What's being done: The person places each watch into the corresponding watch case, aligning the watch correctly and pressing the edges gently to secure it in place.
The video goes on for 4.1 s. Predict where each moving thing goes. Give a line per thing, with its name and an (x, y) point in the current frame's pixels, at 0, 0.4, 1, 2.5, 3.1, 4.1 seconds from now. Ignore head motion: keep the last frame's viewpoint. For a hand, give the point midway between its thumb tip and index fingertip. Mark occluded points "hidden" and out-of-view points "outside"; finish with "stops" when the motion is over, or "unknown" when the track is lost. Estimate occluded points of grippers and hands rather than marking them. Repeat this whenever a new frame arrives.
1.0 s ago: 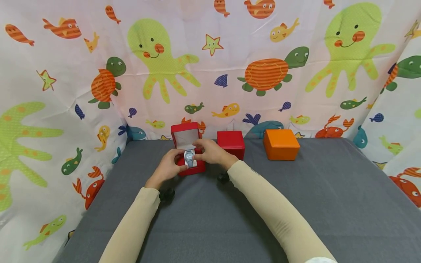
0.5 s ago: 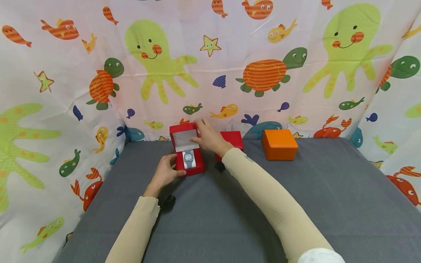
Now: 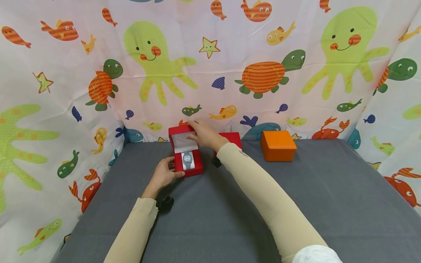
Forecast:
left hand: (182, 164) (182, 164) (182, 165) (181, 165) (180, 159) (179, 151)
right hand: (189, 131) (190, 136) (194, 154) (200, 159) (199, 156) (197, 149)

